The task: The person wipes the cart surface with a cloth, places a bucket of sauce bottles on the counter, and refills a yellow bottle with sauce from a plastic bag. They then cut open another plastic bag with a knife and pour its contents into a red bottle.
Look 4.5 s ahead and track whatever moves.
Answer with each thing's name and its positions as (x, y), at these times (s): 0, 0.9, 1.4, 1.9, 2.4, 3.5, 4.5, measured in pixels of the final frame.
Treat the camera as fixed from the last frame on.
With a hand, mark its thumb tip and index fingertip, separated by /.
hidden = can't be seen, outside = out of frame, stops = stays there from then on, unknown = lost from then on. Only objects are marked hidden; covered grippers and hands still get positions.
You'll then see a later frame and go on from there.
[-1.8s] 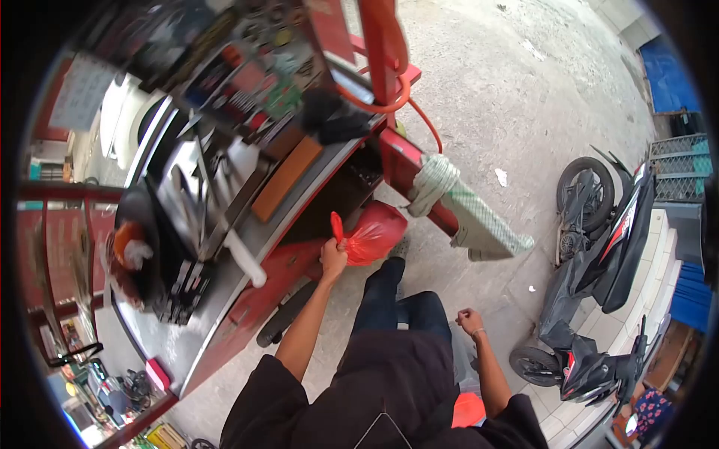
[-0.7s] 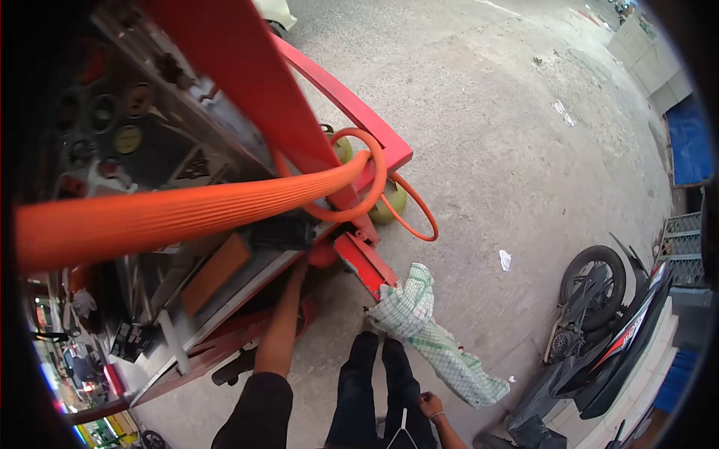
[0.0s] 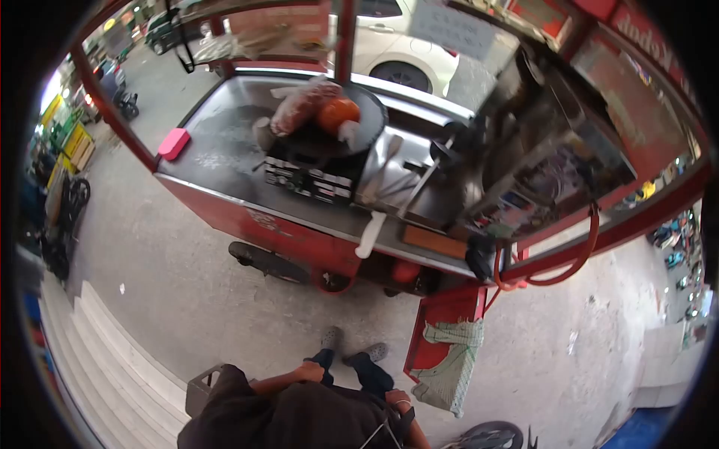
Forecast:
left hand: (321, 380)/(316, 379) (321, 329)/(316, 332) (307, 350)/(303, 354) (241, 324)/(243, 331) (178, 288)/(181, 294) (150, 220)/(153, 225) (227, 268)/(227, 273)
right hand: (383, 394)/(388, 397) (377, 330)/(385, 335) (381, 324)/(388, 333) (281, 281)/(288, 281) (172, 170)/(175, 166) (185, 172)/(185, 171) (289, 362)/(289, 365)

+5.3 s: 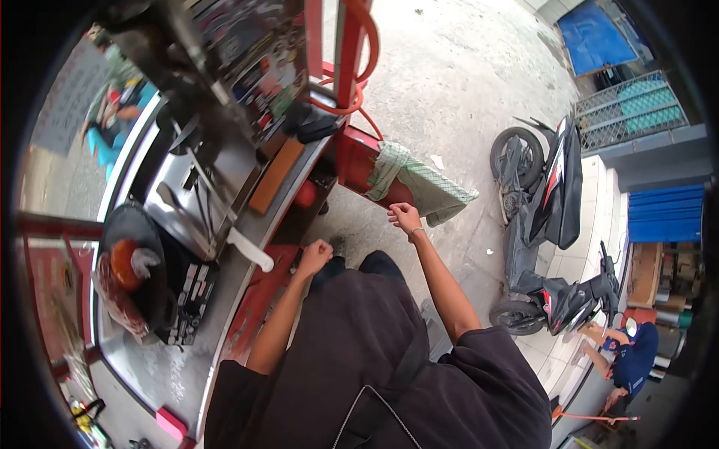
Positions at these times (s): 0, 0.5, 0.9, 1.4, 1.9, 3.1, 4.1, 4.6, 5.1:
green checked cloth: (436, 193) (431, 191) (481, 136) (359, 210) (292, 387) (184, 393) (191, 409) (208, 410) (344, 278)
pink plastic box: (171, 423) (171, 423) (171, 423) (171, 423) (171, 423) (166, 422) (161, 445) (155, 410) (158, 410)
left hand: (331, 248)/(329, 252) (385, 166)/(374, 161) (361, 160)/(356, 155) (334, 224)/(330, 215) (281, 433)/(284, 421) (172, 421)/(160, 431) outside (168, 410)/(150, 418) (229, 363)/(210, 364)
right hand: (393, 205)/(391, 206) (435, 197)/(436, 199) (509, 125)/(488, 116) (413, 199)/(400, 181) (287, 359)/(278, 348) (180, 407)/(166, 404) (180, 420)/(174, 425) (211, 419)/(199, 420) (346, 291)/(355, 275)

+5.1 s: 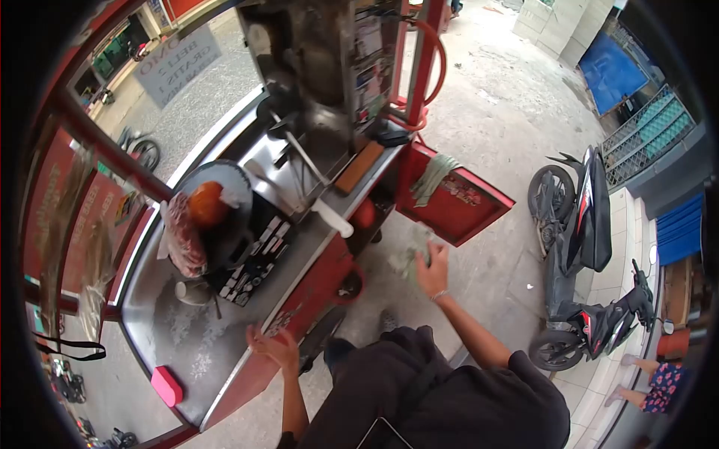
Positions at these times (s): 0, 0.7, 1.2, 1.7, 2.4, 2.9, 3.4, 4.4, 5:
green checked cloth: (410, 256) (480, 190) stops
left hand: (279, 330)/(257, 325) (368, 284)/(363, 300) (436, 294)/(432, 300) (445, 331)/(443, 337) (330, 258)/(321, 255) (324, 259)/(318, 261) (314, 254)/(305, 260) (323, 265)/(309, 266) (326, 270)/(307, 261)
right hand: (416, 255)/(424, 242) (468, 169)/(478, 162) (453, 246)/(460, 243) (459, 261)/(464, 257) (336, 236)/(334, 234) (312, 248)/(308, 245) (303, 239)/(299, 237) (336, 221)/(329, 219) (397, 231)/(389, 228)

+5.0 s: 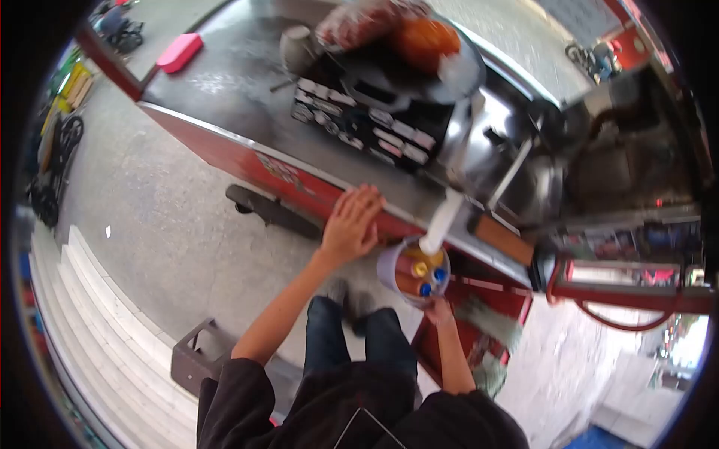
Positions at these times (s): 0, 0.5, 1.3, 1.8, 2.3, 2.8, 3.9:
translucent plastic bucket: (413, 271) (382, 314) (183, 93) (206, 46) stops
red sauce bottle with yellow cap: (410, 267) (367, 313) (167, 97) (197, 40) (163, 30) (192, 43) outside
orange sauce bottle with blue cap: (413, 285) (388, 328) (194, 111) (207, 62) (176, 51) (166, 37) outside
white sauce bottle with blue cap: (436, 275) (406, 303) (247, 84) (245, 62) (289, 4) stops
yellow squeeze bottle: (426, 256) (384, 288) (201, 68) (230, 29) (196, 16) stops
left hand: (374, 227)/(383, 198) (312, 320)/(306, 308) (101, 189)/(105, 184) (111, 104)/(113, 99) (158, 43)/(166, 21) (187, 45)/(201, 26) outside
right hand: (428, 295)/(429, 284) (415, 338)/(417, 306) (206, 96)/(217, 84) (223, 47)/(241, 37) (163, 55)/(177, 25) (152, 38)/(168, 13) outside

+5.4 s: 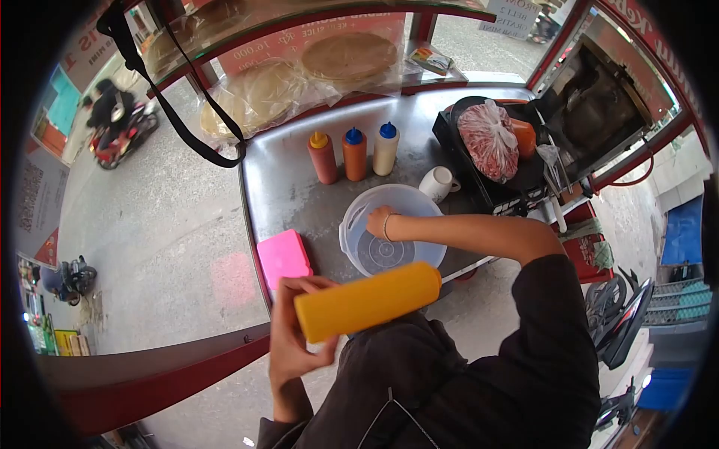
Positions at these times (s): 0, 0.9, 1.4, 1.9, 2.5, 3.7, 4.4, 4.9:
green striped cloth: (581, 230) (581, 230) (581, 230) (581, 230) (581, 230) (581, 230) (585, 228) (589, 266)
translucent plastic bucket: (392, 235) (392, 235) (392, 235) (418, 279) (375, 356) (576, 328) (615, 249) (629, 260)
yellow squeeze bottle: (367, 301) (455, 297) (524, 299) (438, 229) (462, 232) stops
left hand: (341, 332)/(314, 292) (450, 323)/(445, 312) (411, 324)/(425, 301) (386, 311)/(362, 283) (350, 387)/(326, 361) (598, 322)/(601, 304) (616, 255)/(612, 239) (631, 244)/(618, 251)
right hand: (381, 233)/(379, 226) (477, 289)/(477, 276) (529, 313)/(528, 295) (440, 256)/(454, 229) (453, 253)/(474, 241) (580, 314)/(569, 321) (587, 226)/(584, 232) (591, 282)/(588, 276)

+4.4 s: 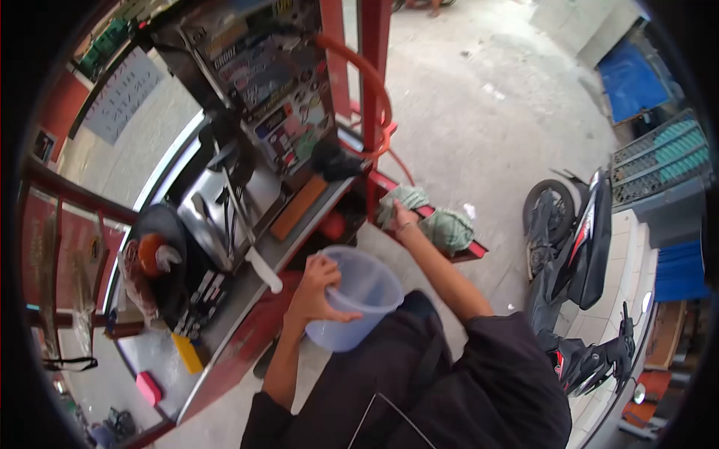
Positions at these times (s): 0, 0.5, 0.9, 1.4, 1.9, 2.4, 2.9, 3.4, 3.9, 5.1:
green striped cloth: (400, 203) (395, 282) (407, 331) (393, 345) (355, 369) (387, 192) (430, 182) (388, 211) (392, 210) (371, 215)
translucent plastic bucket: (352, 297) (411, 298) (427, 319) (403, 344) (307, 384) (257, 376) (132, 249) (141, 141) (157, 139) (110, 203)
left hand: (357, 309)/(328, 289) (380, 282)/(373, 292) (389, 314)/(389, 324) (366, 336)/(369, 343) (294, 362)/(295, 366) (231, 366)/(244, 370) (93, 285)/(93, 280) (116, 141)/(126, 145) (155, 135)/(150, 144) (149, 231)/(142, 218)
right hand: (395, 202)/(399, 210) (390, 319)/(381, 312) (429, 345)/(412, 349) (402, 356)/(393, 358) (353, 381)/(340, 378) (439, 183)/(438, 159) (396, 197)/(397, 167) (394, 214)/(397, 189) (398, 205)/(400, 191) (345, 176)/(332, 158)

